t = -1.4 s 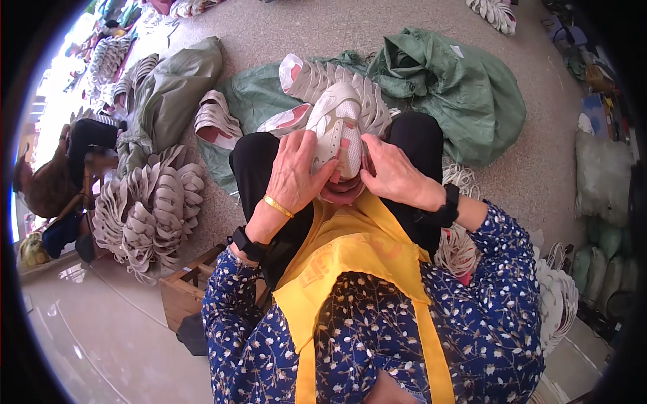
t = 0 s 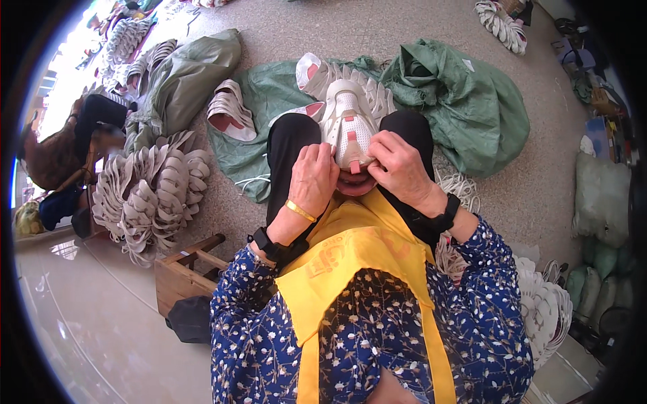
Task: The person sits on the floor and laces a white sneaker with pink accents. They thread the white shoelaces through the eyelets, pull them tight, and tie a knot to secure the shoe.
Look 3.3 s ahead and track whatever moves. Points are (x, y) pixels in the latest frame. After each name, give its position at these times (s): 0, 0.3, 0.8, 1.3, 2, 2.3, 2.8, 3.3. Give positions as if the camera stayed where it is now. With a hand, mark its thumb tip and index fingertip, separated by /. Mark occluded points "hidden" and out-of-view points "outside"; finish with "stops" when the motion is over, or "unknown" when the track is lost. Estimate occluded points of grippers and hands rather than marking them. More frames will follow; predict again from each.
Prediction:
left hand: (331, 160)/(329, 154) (330, 156)/(327, 155) (323, 155)/(319, 155) (326, 157)/(324, 152) (333, 156)/(341, 143) (335, 153)/(340, 147) (331, 155)/(332, 158) (328, 155)/(327, 156)
right hand: (373, 162)/(376, 155) (378, 158)/(382, 151) (381, 145)/(373, 130) (365, 169)/(359, 152) (375, 161)/(368, 150) (435, 169)/(433, 164) (446, 238)/(447, 236) (428, 223)/(429, 228)

